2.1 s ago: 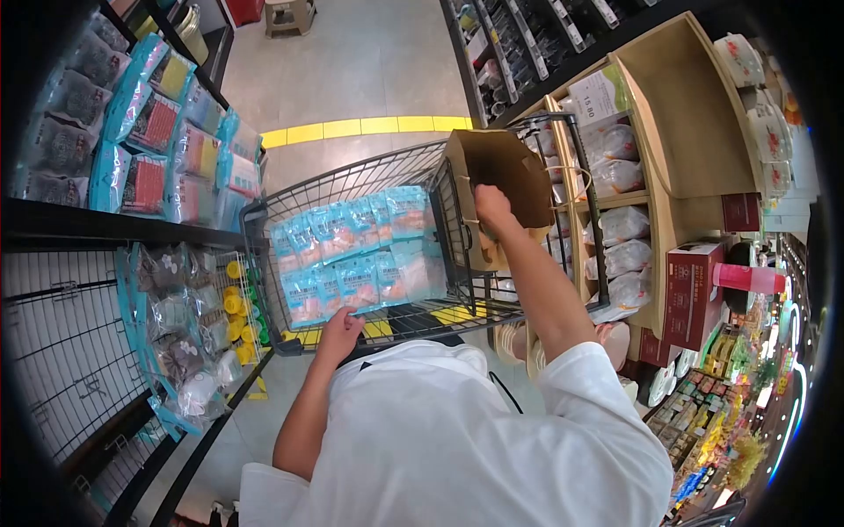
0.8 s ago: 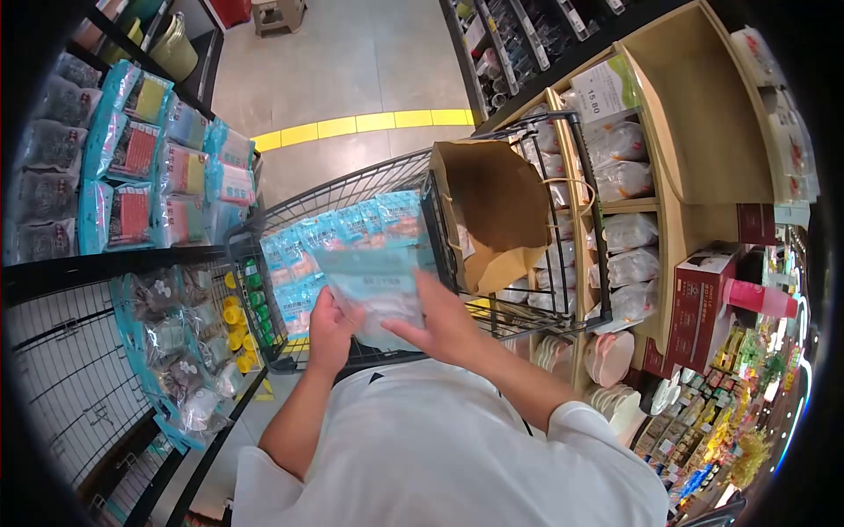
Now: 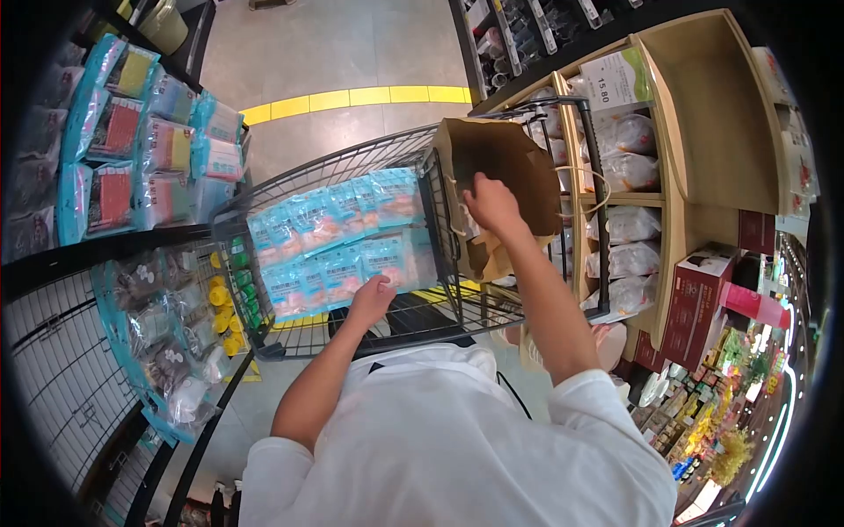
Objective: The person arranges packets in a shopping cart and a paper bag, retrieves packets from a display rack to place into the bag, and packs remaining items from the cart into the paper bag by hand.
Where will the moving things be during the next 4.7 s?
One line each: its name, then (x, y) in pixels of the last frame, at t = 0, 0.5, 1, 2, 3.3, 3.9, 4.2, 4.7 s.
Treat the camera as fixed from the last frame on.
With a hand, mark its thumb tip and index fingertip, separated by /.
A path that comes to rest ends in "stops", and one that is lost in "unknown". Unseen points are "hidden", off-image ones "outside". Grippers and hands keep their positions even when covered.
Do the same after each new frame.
teal packet of white floss picks: (417, 260) (412, 260) (388, 269) (478, 219) hidden hidden hidden hidden
teal packet of white floss picks: (491, 224) (460, 203) (460, 203) hidden hidden hidden hidden hidden
left hand: (391, 291)/(385, 282) (416, 243)/(406, 242) (356, 282)/(354, 265) (312, 346)/(297, 333) (295, 313)/(291, 303) unknown
right hand: (468, 193)/(479, 189) (545, 275)/(545, 270) (460, 291)/(472, 259) (494, 206)/(495, 203) (448, 296)/(463, 284) outside unknown

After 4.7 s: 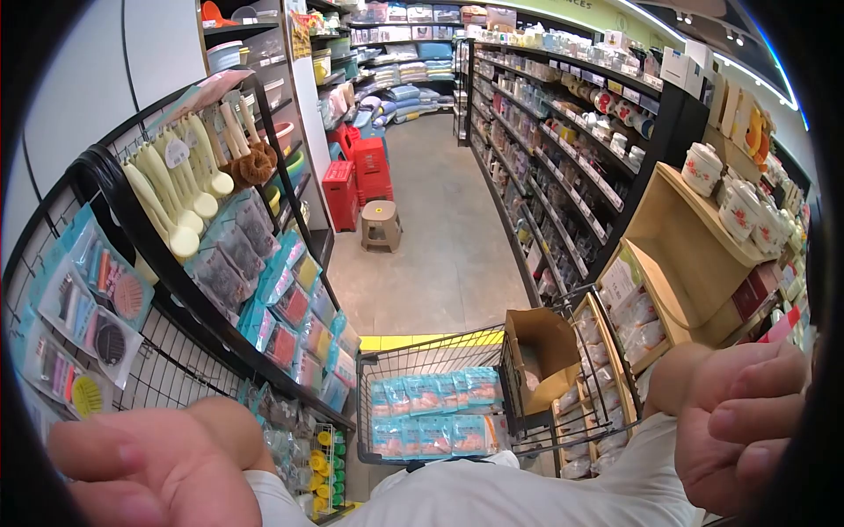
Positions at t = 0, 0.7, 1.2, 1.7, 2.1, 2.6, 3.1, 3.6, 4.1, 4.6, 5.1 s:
teal packet of white floss picks: hidden hidden hidden hidden hidden hidden (540, 321) (390, 398) (248, 400) (247, 401) (236, 398)
right hand: (672, 443)/(701, 389) (622, 478)/(634, 495) (551, 441)/(546, 473) (529, 309)/(528, 303) (523, 366)/(529, 366) (520, 362)/(520, 366) (547, 311)/(551, 308) (413, 395)/(403, 377) (420, 428)/(411, 411) (423, 424)/(416, 415) (447, 375)/(443, 372)

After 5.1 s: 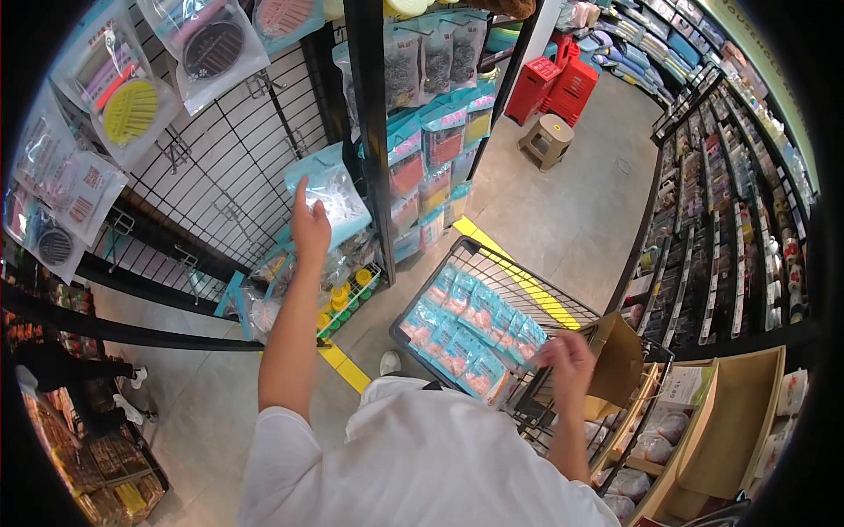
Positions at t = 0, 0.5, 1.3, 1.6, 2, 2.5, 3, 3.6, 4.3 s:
teal packet of white floss picks: (330, 198) (308, 167) (308, 167) (308, 167) (308, 167) (308, 167) (308, 167) hidden hidden
teal packet of white floss picks: hidden hidden (616, 354) (598, 355) (397, 236) (339, 207) (336, 204) (312, 169) (312, 169)
left hand: (319, 203)/(303, 175) (342, 267)/(323, 239) (428, 343)/(428, 324) (510, 350)/(522, 326) (400, 239)/(380, 203) (340, 204)/(319, 173) (333, 201)/(312, 173) (331, 255)/(313, 231) (420, 351)/(420, 331)
right hand: (557, 341)/(554, 335) (586, 357)/(594, 358) (626, 346)/(628, 351) (624, 359)/(621, 345) (531, 361)/(530, 354) (519, 368)/(516, 363) (555, 358)/(551, 357) (578, 364)/(577, 367) (583, 360)/(590, 364)

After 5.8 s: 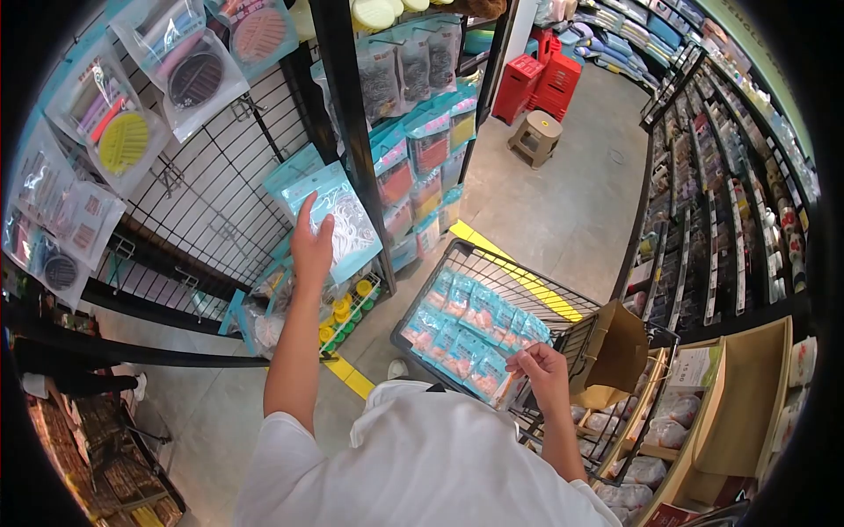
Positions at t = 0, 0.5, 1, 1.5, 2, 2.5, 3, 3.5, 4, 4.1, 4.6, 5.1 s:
teal packet of white floss picks: (334, 221) (305, 192) (300, 184) (300, 184) (300, 184) (300, 184) (300, 184) hidden hidden hidden hidden hidden
teal packet of white floss picks: hidden hidden hidden (628, 334) (495, 339) (325, 220) (326, 219) (313, 198) stops
left hand: (329, 218)/(315, 193) (304, 217)/(288, 193) (420, 355)/(407, 326) (433, 348)/(428, 324) (484, 345)/(493, 315) (320, 213)/(305, 189) (319, 217)/(306, 189) (340, 258)/(327, 234) (430, 368)/(432, 360) (431, 366)/(433, 360) (488, 379)/(486, 360) (490, 374)/(477, 359)
right hand: (521, 352)/(520, 361) (634, 329)/(625, 337) (568, 346)/(563, 352) (630, 337)/(632, 340) (497, 363)/(496, 357) (443, 380)/(448, 375) (437, 383)/(442, 378) (481, 395)/(483, 395) (521, 425)/(523, 426) (529, 432)/(530, 432) (535, 457)/(532, 468) (533, 481)/(528, 489)

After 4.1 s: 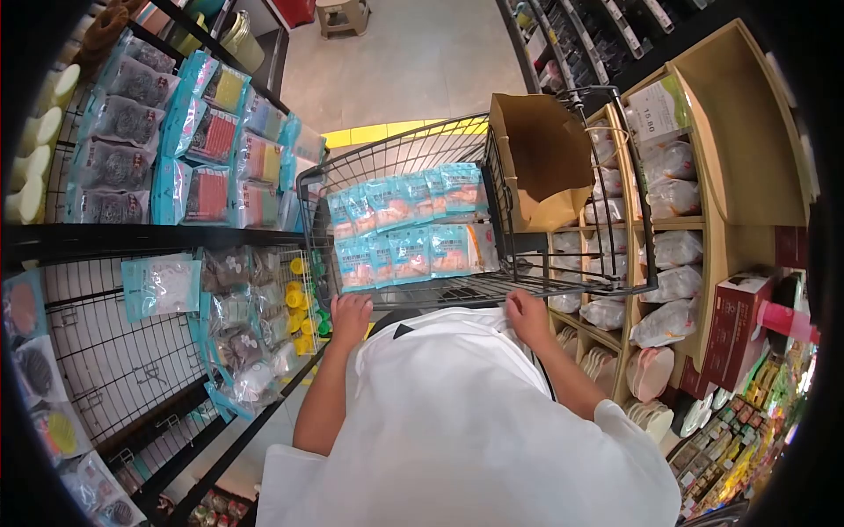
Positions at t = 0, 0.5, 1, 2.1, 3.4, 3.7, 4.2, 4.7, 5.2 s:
teal packet of pink items: (451, 250) (451, 250) (448, 248) (535, 167) hidden hidden hidden hidden hidden
teal packet of pink items: (371, 261) (371, 261) (371, 261) (367, 263) (423, 237) (499, 167) (547, 175) (533, 157) (507, 124)
teal packet of pink items: (385, 258) (385, 258) (385, 258) (385, 258) (385, 258) (385, 258) (390, 256) (391, 263) (461, 200)
left hand: (370, 305)/(369, 297) (445, 261)/(429, 244) (449, 249)/(426, 246) (372, 263)/(348, 258) (416, 244)/(413, 233) (441, 215)/(441, 199) (395, 261)/(371, 242) (391, 261)/(371, 252) (451, 216)/(438, 195)
right hand: (509, 301)/(511, 299) (542, 312)/(547, 326) (560, 336)/(560, 347) (531, 157)/(536, 151) (452, 225)/(463, 204) (496, 183)/(501, 171) (529, 171)/(533, 175) (522, 139)/(532, 145) (472, 201)/(472, 182)

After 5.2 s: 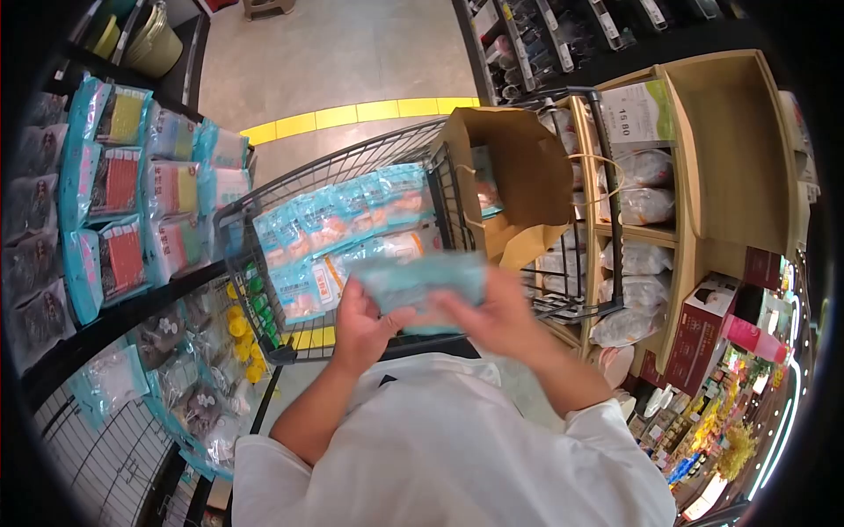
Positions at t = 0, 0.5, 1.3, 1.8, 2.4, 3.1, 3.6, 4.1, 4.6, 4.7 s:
teal packet of pink items: (419, 286) (497, 180) (487, 189) (487, 189) hidden hidden hidden hidden hidden hidden
teal packet of pink items: (295, 291) (293, 293) (296, 296) (407, 330) (493, 171) (489, 176) (486, 182) (486, 182) hidden hidden
teal packet of pink items: (362, 271) (362, 271) (362, 271) (362, 271) (362, 271) (361, 268) (365, 275) (446, 286) (491, 176) (490, 187)
left hand: (407, 304)/(387, 268) (311, 294)/(279, 282) (299, 298)/(277, 291) (393, 325)/(375, 297) (353, 337)/(343, 328) (376, 271)/(343, 259) (363, 274)/(352, 266) (382, 321)/(374, 304) (343, 334)/(336, 328) (343, 334)/(336, 327)
right hand: (437, 299)/(435, 269) (497, 170)/(498, 160) (493, 144)/(505, 136) (435, 323)/(441, 306) (491, 164)/(490, 152) (475, 186)/(480, 178) (494, 268)/(497, 256) (466, 293)/(480, 254) (499, 174)/(500, 163) (487, 185)/(487, 175)

